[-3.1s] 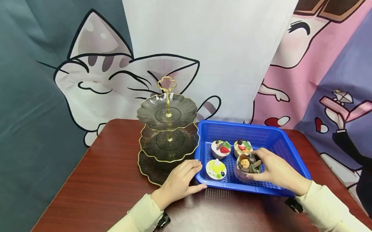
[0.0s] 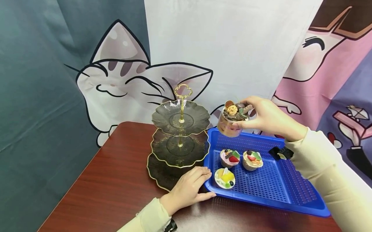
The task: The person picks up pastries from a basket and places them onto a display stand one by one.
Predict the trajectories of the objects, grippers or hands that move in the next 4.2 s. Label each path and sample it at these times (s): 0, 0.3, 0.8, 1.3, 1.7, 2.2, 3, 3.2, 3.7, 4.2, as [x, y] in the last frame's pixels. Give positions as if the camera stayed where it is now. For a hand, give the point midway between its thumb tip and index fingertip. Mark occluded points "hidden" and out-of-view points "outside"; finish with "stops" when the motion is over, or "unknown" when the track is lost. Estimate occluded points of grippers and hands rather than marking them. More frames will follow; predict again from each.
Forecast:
chocolate and cookie topped cake: [234, 119] [231, 112] [219, 100] [200, 99] [198, 100] [188, 101] stops
right hand: [236, 116] [233, 108] [222, 96] [201, 97] [198, 98] [189, 100] [187, 100] [188, 101] [188, 102] [190, 100]

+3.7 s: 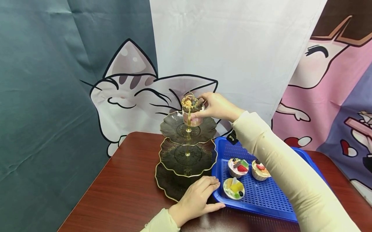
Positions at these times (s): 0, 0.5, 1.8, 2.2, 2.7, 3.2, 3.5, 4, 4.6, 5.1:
right hand: [194, 110] [196, 109] [219, 113] [223, 122] [229, 135] [234, 147] [237, 154] [239, 168] [240, 178] [240, 183]

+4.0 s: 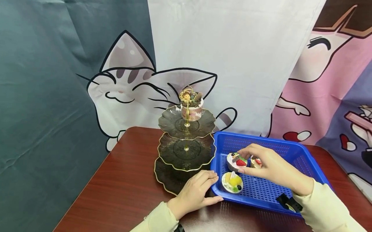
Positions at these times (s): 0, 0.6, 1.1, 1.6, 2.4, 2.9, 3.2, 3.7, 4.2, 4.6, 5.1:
right hand: [238, 163] [239, 173] [239, 178] [236, 181] stops

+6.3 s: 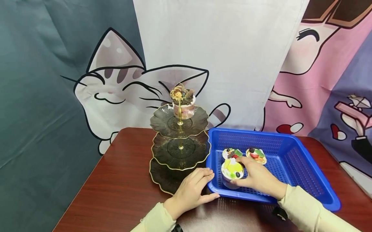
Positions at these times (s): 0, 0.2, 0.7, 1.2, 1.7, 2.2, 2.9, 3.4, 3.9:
yellow fruit topped cream cake: [232, 173] [234, 173] [235, 172] [238, 169] [239, 164] [239, 157] [238, 141] [235, 126] [224, 114]
right hand: [233, 172] [234, 171] [236, 171] [239, 168] [240, 163] [241, 155] [240, 140] [237, 124] [226, 113]

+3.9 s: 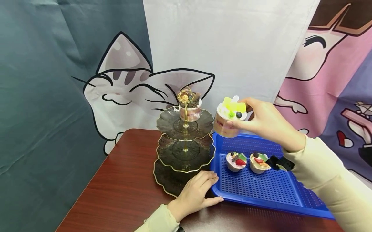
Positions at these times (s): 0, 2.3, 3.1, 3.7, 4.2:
yellow fruit topped cream cake: [230, 117] [194, 121] stops
right hand: [232, 116] [194, 120] [195, 119] [197, 119] [206, 117]

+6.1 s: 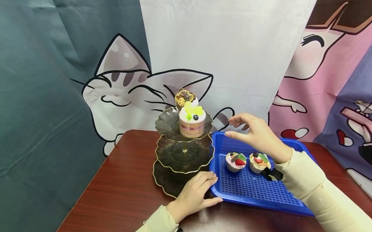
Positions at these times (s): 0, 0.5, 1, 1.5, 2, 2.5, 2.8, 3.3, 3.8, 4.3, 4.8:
right hand: [227, 128] [231, 132] [235, 142] [238, 150] [238, 154] [237, 160] stops

